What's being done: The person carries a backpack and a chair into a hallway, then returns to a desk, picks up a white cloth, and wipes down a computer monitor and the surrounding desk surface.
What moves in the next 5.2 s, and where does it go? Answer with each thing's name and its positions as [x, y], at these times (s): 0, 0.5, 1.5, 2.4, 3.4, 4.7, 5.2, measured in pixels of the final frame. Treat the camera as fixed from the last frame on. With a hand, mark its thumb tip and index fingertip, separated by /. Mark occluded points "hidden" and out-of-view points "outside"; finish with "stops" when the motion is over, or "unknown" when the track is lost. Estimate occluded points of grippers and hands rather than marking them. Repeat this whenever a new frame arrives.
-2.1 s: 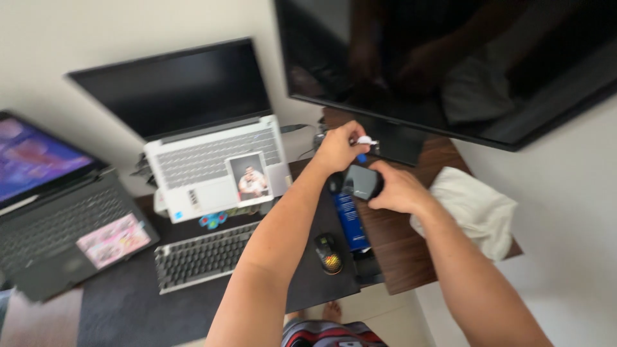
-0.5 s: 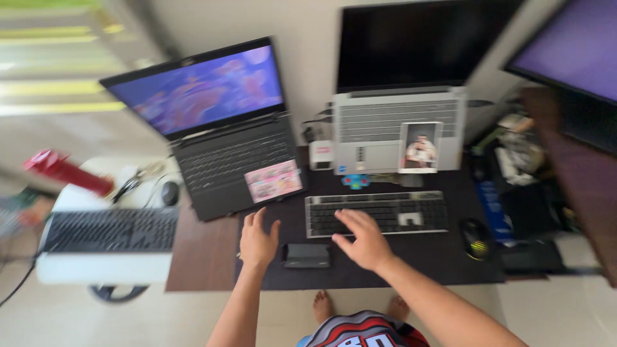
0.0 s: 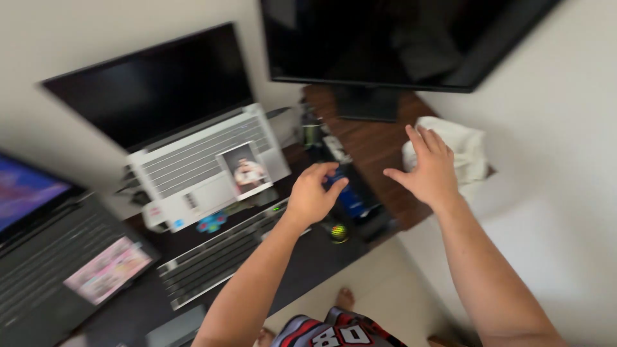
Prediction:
white cloth: [455, 151] [419, 138] outside outside outside [493, 70] [485, 89]
left hand: [344, 181]/[336, 167] [414, 118]/[407, 115] [354, 14]/[348, 0] outside outside outside outside
right hand: [388, 172]/[410, 127] [424, 133]/[427, 121] outside [542, 2]/outside outside outside outside

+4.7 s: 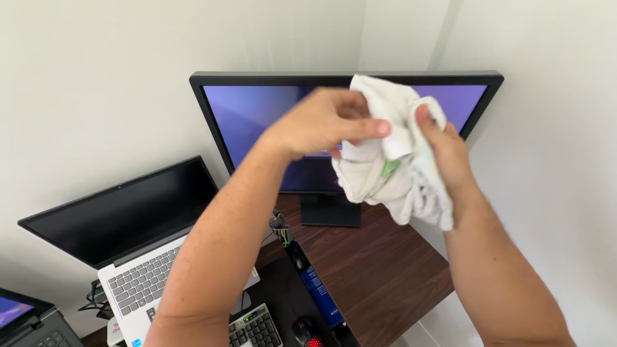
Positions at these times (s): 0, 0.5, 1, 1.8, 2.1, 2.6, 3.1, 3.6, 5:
white cloth: [395, 154] [397, 168] [380, 93] [255, 119] [325, 126] [410, 131] [235, 129] [425, 118] [404, 118]
left hand: [387, 127]/[372, 113] [343, 114]/[366, 110] [321, 29]/[316, 21] [184, 109]/[199, 107] [202, 113]/[204, 111] [204, 116]/[202, 112] [203, 116]/[201, 111] [202, 112]/[202, 107] [213, 83]/[212, 98]
right hand: [422, 110]/[397, 112] [506, 126]/[459, 117] [384, 89]/[393, 50] [219, 106]/[218, 67] [294, 102]/[310, 85] [391, 126]/[411, 99] [213, 133]/[206, 86] [409, 124]/[418, 93] [375, 102]/[387, 104]

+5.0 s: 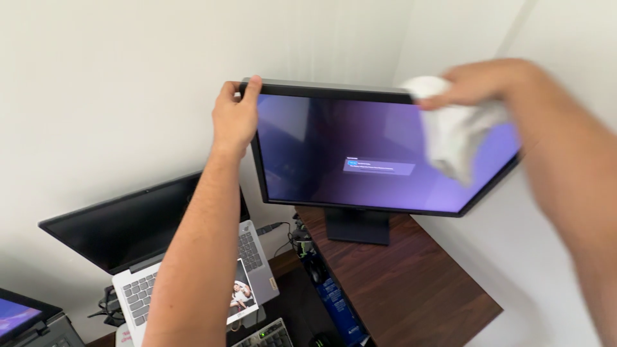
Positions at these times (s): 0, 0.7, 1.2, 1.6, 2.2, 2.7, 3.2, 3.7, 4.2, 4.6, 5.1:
white cloth: [455, 125] [339, 135] [483, 136] [289, 143] [465, 134] [419, 195] [447, 158] [449, 113] [404, 195] [462, 98] [465, 136]
left hand: [258, 78]/[252, 93] [226, 92]/[236, 96] [227, 93]/[239, 100] [223, 92]/[237, 99] [308, 107]/[291, 76] [407, 130]/[402, 96] [408, 119]/[404, 86] [396, 108]/[398, 73] [394, 101]/[401, 65] [397, 110]/[405, 74] [249, 114]/[204, 90]
right hand: [425, 107]/[435, 108] [316, 139]/[317, 108] [447, 137]/[455, 118] [256, 144]/[251, 94] [447, 123]/[464, 100] [469, 163]/[457, 158] [508, 126]/[479, 114] [529, 83]/[487, 78] [449, 171]/[429, 170] [494, 59]/[502, 51] [431, 112]/[460, 93]

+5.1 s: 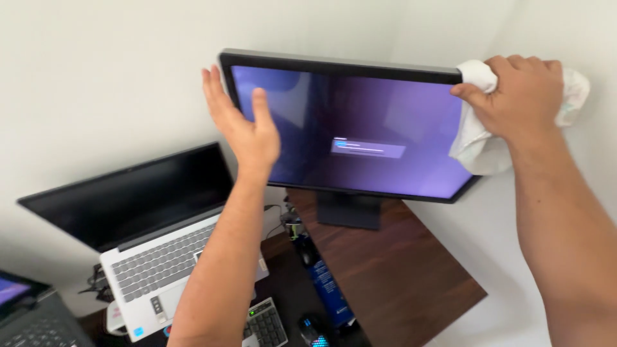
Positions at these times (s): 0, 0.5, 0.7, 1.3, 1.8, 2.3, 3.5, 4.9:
white cloth: [492, 125] [309, 113] [265, 101] [269, 95] [281, 184] [259, 123] [397, 135] [372, 114]
left hand: [268, 93]/[225, 65] [248, 84]/[220, 54] [265, 55]/[246, 13] [263, 34]/[261, 29] [254, 141]/[271, 148] [264, 54]/[280, 65] [477, 100]/[442, 97] [302, 135]/[284, 110]
right hand: [457, 99]/[490, 79] [259, 68]/[282, 44] [273, 7]/outside [325, 35]/[333, 39] [320, 42]/[328, 41] [326, 44]/[336, 47] [442, 193]/[443, 178] [344, 147]/[356, 115]

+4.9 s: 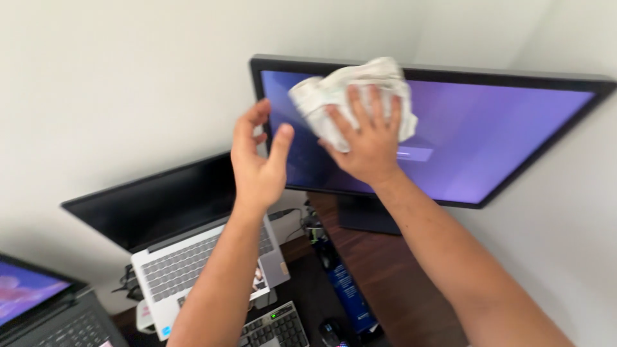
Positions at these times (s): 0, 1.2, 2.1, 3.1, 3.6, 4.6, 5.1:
white cloth: [354, 101] [301, 107] [310, 162] [512, 84] [280, 132] [488, 119] [304, 95]
left hand: [286, 129]/[265, 105] [216, 79]/[250, 67] [216, 72]/[248, 60] [188, 75]/[221, 66] [184, 82]/[231, 74] [190, 80]/[231, 71] [197, 72]/[231, 62]
right hand: [330, 137]/[338, 103] [274, 147]/[266, 134] [297, 186]/[289, 178] [468, 112]/[481, 80] [256, 161]/[242, 146] [446, 135]/[479, 109] [273, 127]/[269, 94]

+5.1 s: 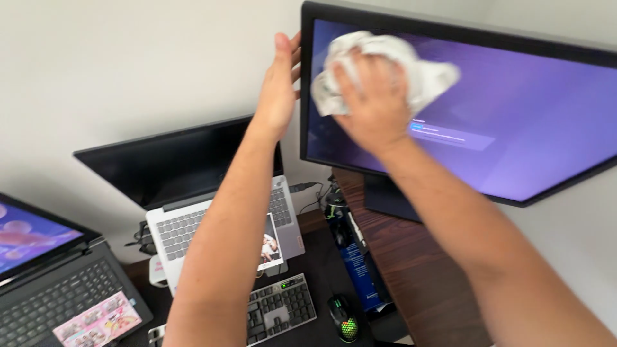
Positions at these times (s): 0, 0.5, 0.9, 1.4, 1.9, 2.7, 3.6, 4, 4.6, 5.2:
white cloth: [379, 74] [334, 147] [420, 164] [466, 124] [344, 129] [544, 79] [323, 113] [343, 154] [390, 161] [416, 176]
left hand: [276, 40]/[301, 32] [254, 50]/[279, 34] [214, 59]/[231, 35] [226, 45]/[235, 21] [264, 15]/outside [184, 52]/[211, 33] [218, 39]/[235, 17] [308, 186]/[302, 173] [333, 214]/[325, 195] [321, 209]/[314, 189]
right hand: [336, 108]/[341, 71] [316, 166]/[302, 155] [398, 179]/[378, 169] [432, 142]/[413, 132] [327, 143]/[309, 132] [481, 107]/[517, 67] [304, 134]/[285, 119] [330, 165]/[311, 151] [374, 173]/[354, 160] [402, 191]/[386, 175]

